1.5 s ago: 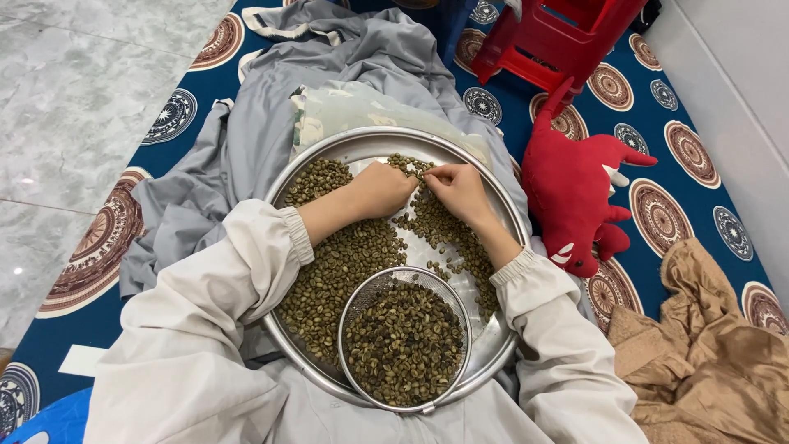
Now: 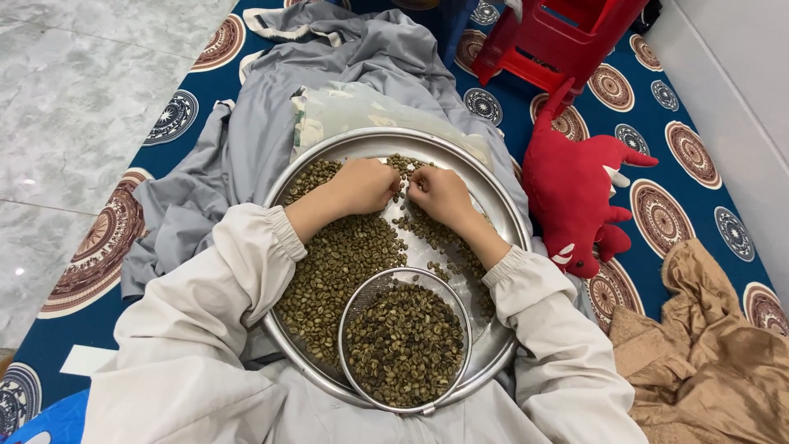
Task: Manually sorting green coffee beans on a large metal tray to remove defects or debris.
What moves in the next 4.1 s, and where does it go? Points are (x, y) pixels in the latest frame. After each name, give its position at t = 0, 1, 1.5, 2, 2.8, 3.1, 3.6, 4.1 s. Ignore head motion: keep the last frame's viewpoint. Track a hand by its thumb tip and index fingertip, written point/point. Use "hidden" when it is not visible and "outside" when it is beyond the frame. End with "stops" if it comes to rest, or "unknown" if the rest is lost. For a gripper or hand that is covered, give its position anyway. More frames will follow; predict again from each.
left hand: (387, 191)/(389, 191) (385, 143)/(385, 148) (375, 168)/(381, 175) (377, 182)/(381, 180) (391, 188)/(389, 184) (392, 179)/(388, 178) (380, 147)/(377, 158) (385, 147)/(375, 167)
right hand: (412, 187)/(416, 186) (407, 200)/(400, 194) (403, 196)/(405, 190) (406, 174)/(401, 171) (408, 194)/(407, 188) (418, 171)/(416, 176) (400, 194)/(396, 187) (405, 190)/(404, 189)

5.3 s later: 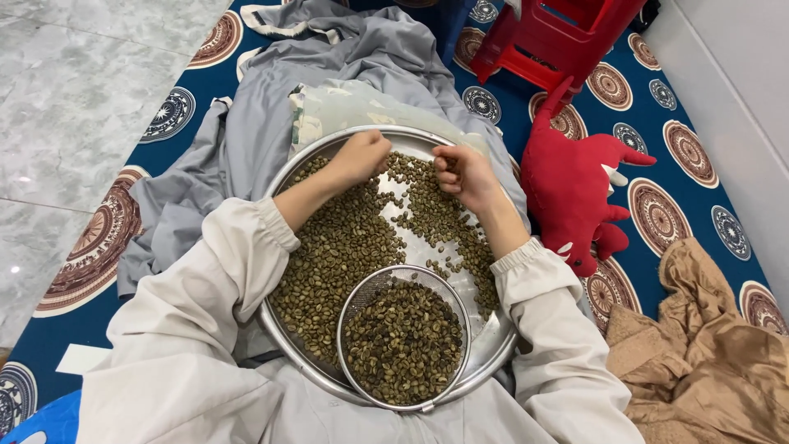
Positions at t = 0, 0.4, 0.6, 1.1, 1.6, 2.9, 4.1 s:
left hand: (388, 148)/(387, 159) (373, 144)/(380, 151) (374, 141)/(379, 149) (369, 140)/(373, 146) (371, 139)/(375, 148) (376, 132)/(365, 134) (378, 170)/(382, 161)
right hand: (444, 148)/(437, 150) (397, 181)/(394, 174) (393, 180)/(390, 171) (398, 170)/(393, 167) (389, 179)/(387, 176) (394, 169)/(392, 162) (428, 150)/(418, 149)

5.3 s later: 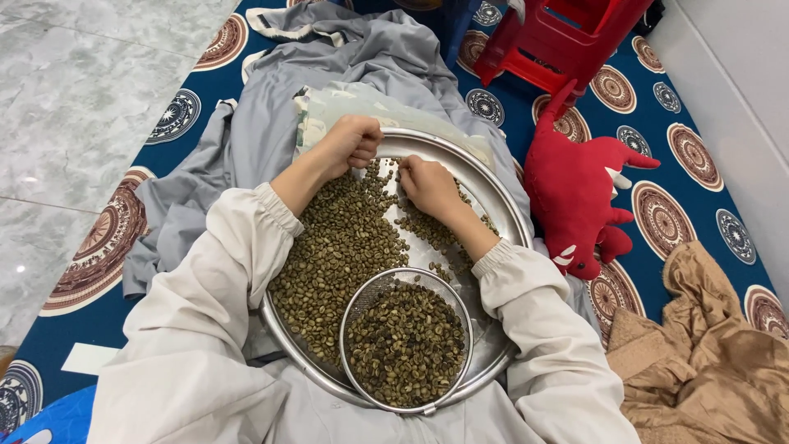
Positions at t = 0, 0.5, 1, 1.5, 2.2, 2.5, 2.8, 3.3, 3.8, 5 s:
green coffee beans: (364, 237) (363, 238) (364, 242) (365, 251) (365, 253) (366, 251) (368, 245) (362, 261) (361, 237) (364, 250)
left hand: (379, 138)/(358, 132) (374, 133)/(391, 126) (412, 198)/(415, 206) (401, 221)/(402, 221) (397, 217)/(395, 217) (409, 212)/(404, 209) (398, 187)/(397, 189) (407, 223)/(406, 227) (401, 307)/(433, 312) (411, 200)/(416, 195)
right hand: (406, 172)/(403, 168) (457, 142)/(445, 145) (450, 232)/(449, 225) (442, 201)/(449, 230) (416, 236)/(412, 229) (421, 232)/(419, 227) (458, 190)/(458, 197) (416, 408)/(382, 386) (465, 246)/(452, 230) (482, 170)/(478, 169)

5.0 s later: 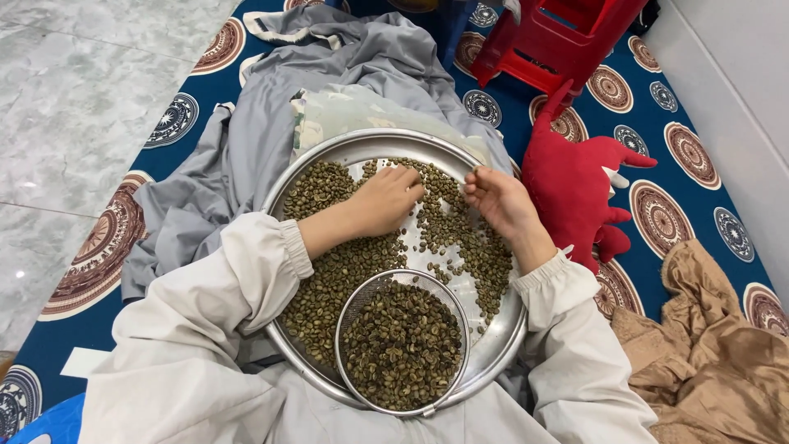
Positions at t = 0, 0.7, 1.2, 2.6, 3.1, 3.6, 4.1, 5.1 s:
left hand: (409, 200)/(414, 194) (410, 201)/(416, 197) (416, 212)/(428, 205) (408, 191)/(413, 186) (405, 184)/(413, 183) (398, 184)/(414, 181) (397, 183)/(414, 182) (394, 175)/(410, 172)
right hand: (480, 169)/(476, 168) (439, 207)/(434, 200) (459, 197)/(448, 198) (431, 212)/(425, 205) (446, 180)/(442, 178) (432, 197)/(426, 188) (461, 183)/(456, 175) (436, 181)/(433, 179)

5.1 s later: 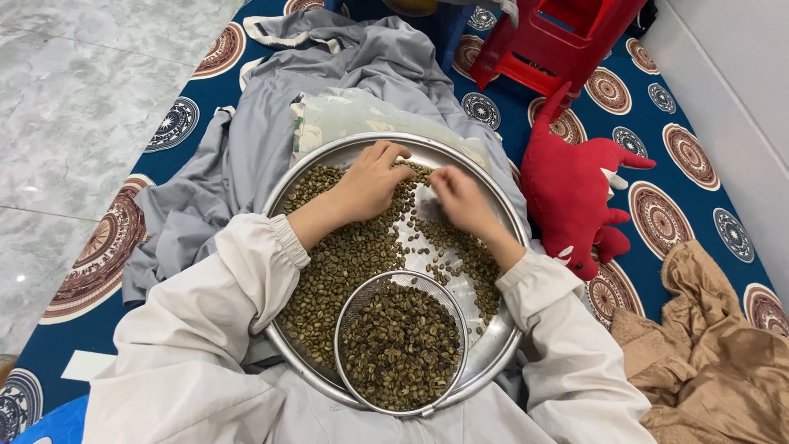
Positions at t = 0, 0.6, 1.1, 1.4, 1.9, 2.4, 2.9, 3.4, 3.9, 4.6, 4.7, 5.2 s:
green coffee beans: (362, 244) (363, 244) (362, 243) (363, 243) (364, 245) (364, 241) (363, 242) (363, 245) (363, 247) (349, 272) (356, 263) (356, 265)
left hand: (391, 176)/(407, 174) (385, 178)/(396, 176) (394, 184)/(395, 184) (393, 183)/(391, 184) (394, 191)/(394, 187) (397, 184)/(402, 181) (390, 185)/(390, 184) (402, 206)/(398, 203) (402, 200)/(397, 197) (414, 285)/(419, 284) (418, 255)/(421, 256) (431, 225)/(430, 228)
right hand: (434, 182)/(430, 180) (426, 188)/(419, 182) (444, 167)/(438, 168) (417, 199)/(405, 191) (412, 193)/(407, 189) (414, 195)/(407, 188) (416, 207)/(408, 201) (449, 182)/(443, 179) (443, 324)/(420, 334) (431, 240)/(433, 239) (434, 240)/(437, 240) (435, 318)/(420, 320)

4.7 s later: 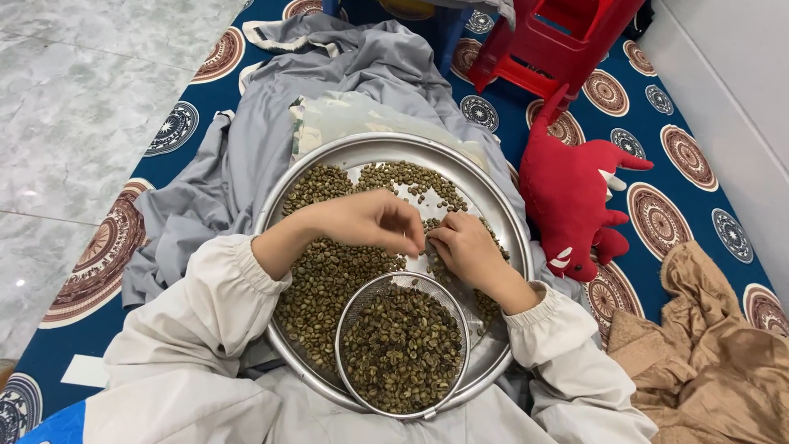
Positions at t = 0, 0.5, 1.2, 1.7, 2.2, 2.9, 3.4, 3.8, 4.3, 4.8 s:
green coffee beans: (354, 261) (354, 263) (368, 257) (366, 255) (370, 254) (364, 240) stops
left hand: (415, 253)/(418, 253) (429, 223)/(428, 226) (458, 215)/(451, 200) (376, 208)/(369, 198) (370, 225)/(380, 197) (391, 185)/(386, 186) (394, 182)/(393, 180) (398, 185)/(399, 180) (397, 194)/(397, 191) (395, 190)/(391, 187)
right hand: (432, 238)/(435, 239) (433, 315)/(418, 317) (462, 317)/(452, 306) (473, 276)/(509, 240) (443, 252)/(468, 213) (432, 166)/(425, 158) (430, 182)/(426, 178) (424, 190)/(424, 188) (432, 192)/(435, 191) (423, 194)/(417, 191)

